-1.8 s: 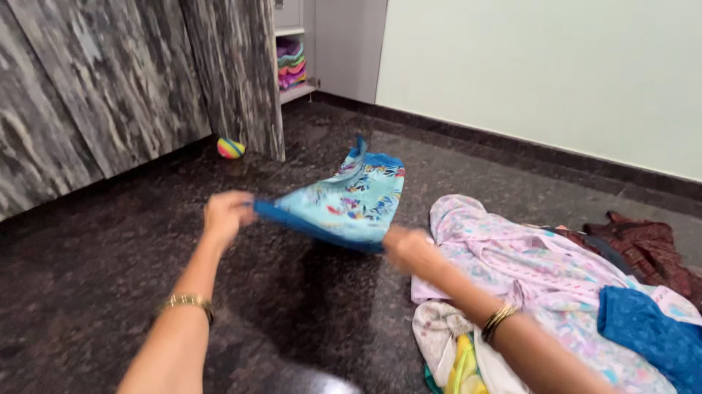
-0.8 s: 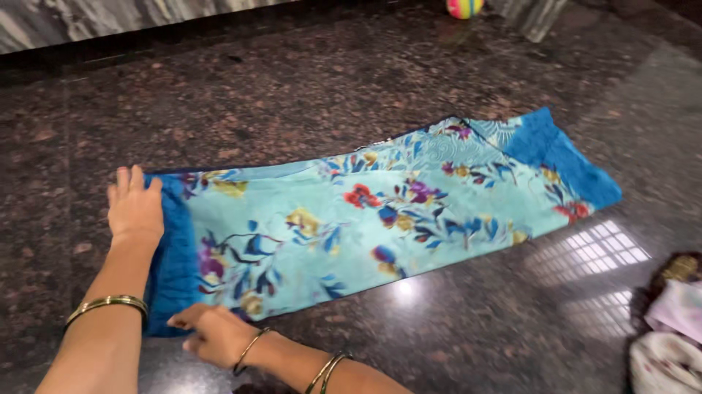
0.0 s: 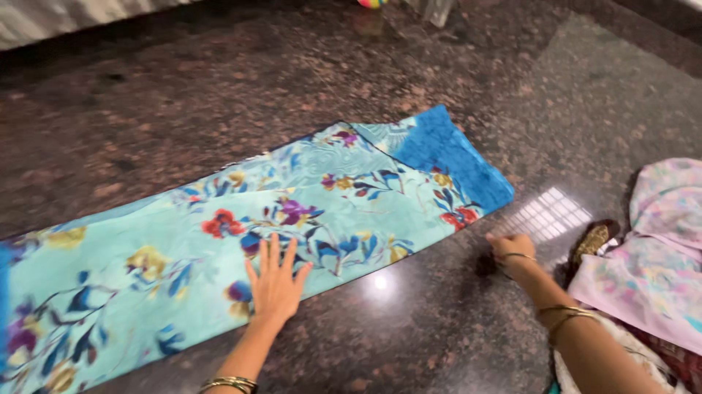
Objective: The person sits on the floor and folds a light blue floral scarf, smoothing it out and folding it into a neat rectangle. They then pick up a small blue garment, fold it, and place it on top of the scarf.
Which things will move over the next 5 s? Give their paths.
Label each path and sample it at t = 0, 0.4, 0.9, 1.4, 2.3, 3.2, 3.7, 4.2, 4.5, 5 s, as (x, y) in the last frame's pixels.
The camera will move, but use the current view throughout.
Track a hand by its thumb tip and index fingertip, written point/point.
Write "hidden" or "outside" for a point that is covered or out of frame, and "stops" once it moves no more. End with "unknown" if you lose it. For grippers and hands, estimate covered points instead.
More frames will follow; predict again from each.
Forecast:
light blue floral scarf: (258, 230) (266, 209) (308, 220) (324, 216) (324, 213) (328, 214) (328, 219) (332, 217) (337, 215) (332, 220)
left hand: (308, 268)/(292, 242) (322, 216)/(305, 192) (367, 236)/(353, 207) (391, 212)/(385, 187) (371, 172)/(368, 157) (354, 186)/(360, 179) (367, 191)/(366, 183) (391, 195)/(397, 182) (443, 208)/(450, 179) (385, 179)/(381, 171)
right hand: (488, 239)/(496, 247) (470, 181)/(497, 189) (537, 223)/(561, 222) (476, 166)/(471, 163) (471, 167)/(474, 157) (518, 159)/(513, 153) (466, 187)/(461, 181) (473, 192)/(474, 188) (496, 192)/(497, 188) (521, 166)/(523, 157)

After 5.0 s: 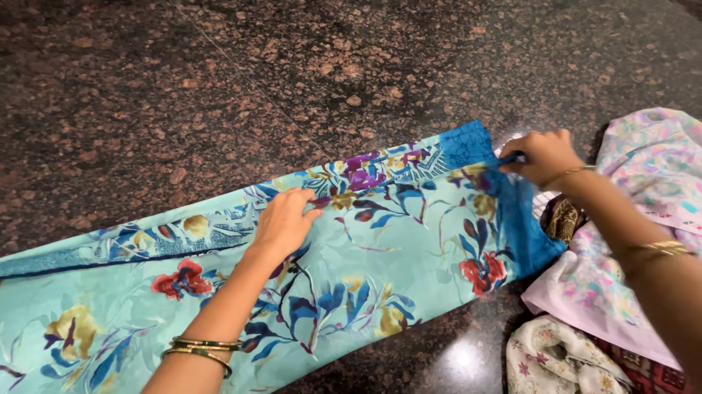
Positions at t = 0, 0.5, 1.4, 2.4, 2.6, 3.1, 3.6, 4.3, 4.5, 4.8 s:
light blue floral scarf: (252, 279) (260, 278) (258, 280) (178, 367) (160, 384) outside (158, 374) (133, 375) outside outside
left hand: (321, 213)/(315, 200) (328, 218)/(319, 198) (286, 275)/(263, 240) (190, 380)/(152, 349) outside/(177, 369) outside outside outside outside outside
right hand: (504, 172)/(506, 158) (439, 234)/(439, 216) (528, 158)/(549, 155) outside outside (140, 366)/(183, 301) (228, 265)/(232, 273) (192, 289)/(203, 283) (180, 273)/(184, 271) outside

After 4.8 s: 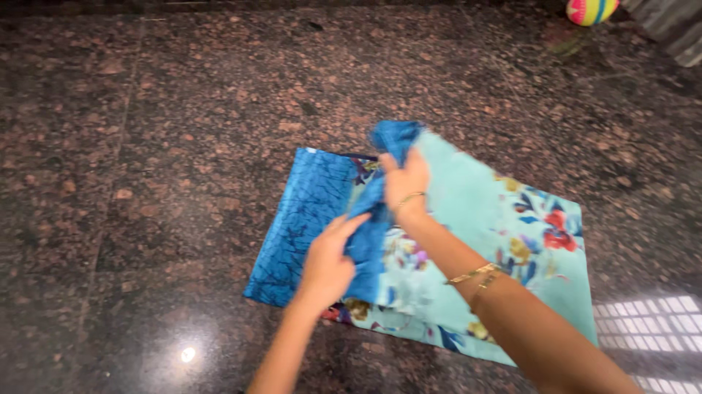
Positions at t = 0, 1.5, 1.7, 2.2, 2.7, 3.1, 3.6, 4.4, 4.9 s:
light blue floral scarf: (428, 241) (426, 268) (421, 271) (464, 296) (464, 318) (463, 306) (456, 293) (475, 308) (519, 303)
left hand: (337, 263)/(364, 221) (277, 275)/(244, 279) (269, 294)/(234, 302) (332, 322)/(311, 323) (348, 345)/(352, 329) (333, 273)/(315, 245) (382, 245)/(369, 217) (333, 284)/(339, 272) (500, 315)/(456, 268)
right hand: (386, 160)/(398, 160) (528, 333)/(575, 336) (529, 323)/(557, 325) (543, 331)/(579, 318) (499, 361)/(520, 335) (487, 363)/(504, 325) (458, 324)/(467, 285) (467, 340)/(481, 300) (492, 361)/(494, 311)

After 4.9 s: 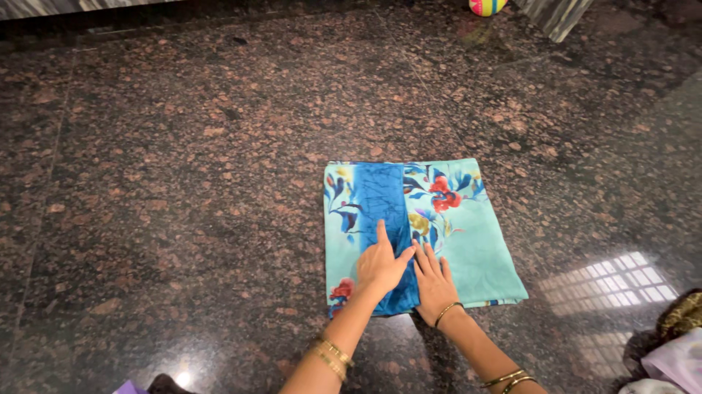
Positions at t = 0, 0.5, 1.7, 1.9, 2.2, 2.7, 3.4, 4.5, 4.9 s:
light blue floral scarf: (417, 235) (416, 242) (437, 220) (447, 235) (449, 242) (425, 331) stops
left hand: (411, 252)/(375, 224) (369, 272)/(372, 258) (400, 229)/(387, 200) (402, 237)/(392, 209) (438, 299)/(426, 267) outside outside outside unknown
right hand: (416, 293)/(411, 252) (397, 265)/(407, 260) (404, 293)/(410, 255) (406, 301)/(414, 267) (501, 353)/(526, 327) outside outside outside unknown

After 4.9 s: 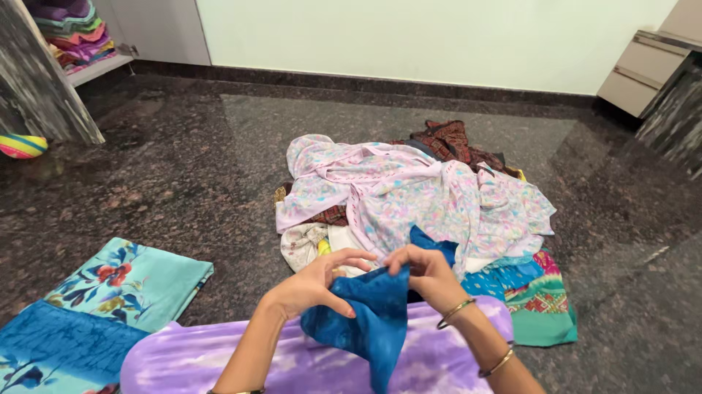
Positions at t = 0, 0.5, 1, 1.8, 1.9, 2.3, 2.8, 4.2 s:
small dark blue blouse: (367, 312) (383, 324) (368, 320) (431, 315) (446, 308) (417, 257) (455, 287) (412, 288)
left hand: (347, 318)/(372, 263) (392, 282)/(396, 282) (380, 290)/(385, 276) (411, 286)/(418, 282) (406, 279)/(402, 277) (300, 230)/(292, 209) (315, 327)/(309, 317) (321, 234)/(316, 233)
right hand: (400, 283)/(394, 274) (415, 269)/(411, 262) (392, 288)/(391, 274) (471, 263)/(463, 256) (500, 256)/(496, 249) (579, 221)/(580, 215) (547, 235)/(548, 231) (457, 271)/(460, 261)

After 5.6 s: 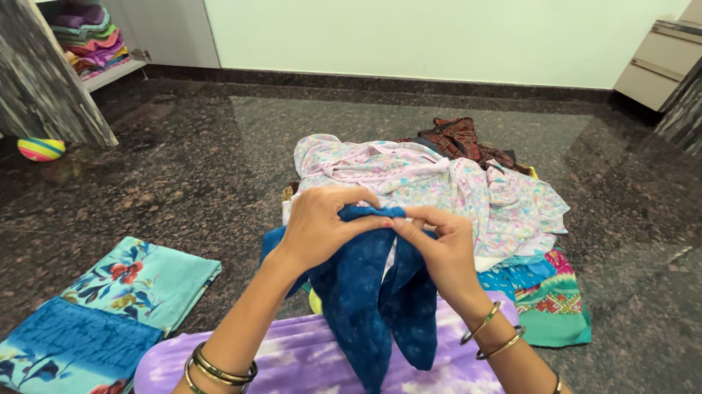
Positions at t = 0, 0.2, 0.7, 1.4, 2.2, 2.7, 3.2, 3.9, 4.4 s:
small dark blue blouse: (367, 285) (358, 285) (371, 269) (373, 251) (386, 279) (385, 281) (397, 277) (423, 249) (441, 256)
left hand: (384, 221)/(372, 206) (363, 202)/(358, 196) (283, 176)/(290, 181) (343, 211)/(345, 179) (391, 222)/(395, 199) (394, 223)/(403, 208) (401, 222)/(381, 207) (343, 203)/(344, 207) (377, 217)/(350, 204)
right hand: (396, 225)/(393, 217) (399, 223)/(398, 215) (459, 200)/(447, 189) (425, 220)/(433, 184) (411, 217)/(418, 194) (410, 219)/(424, 206) (407, 211)/(421, 205) (509, 204)/(535, 193) (510, 217)/(511, 200)

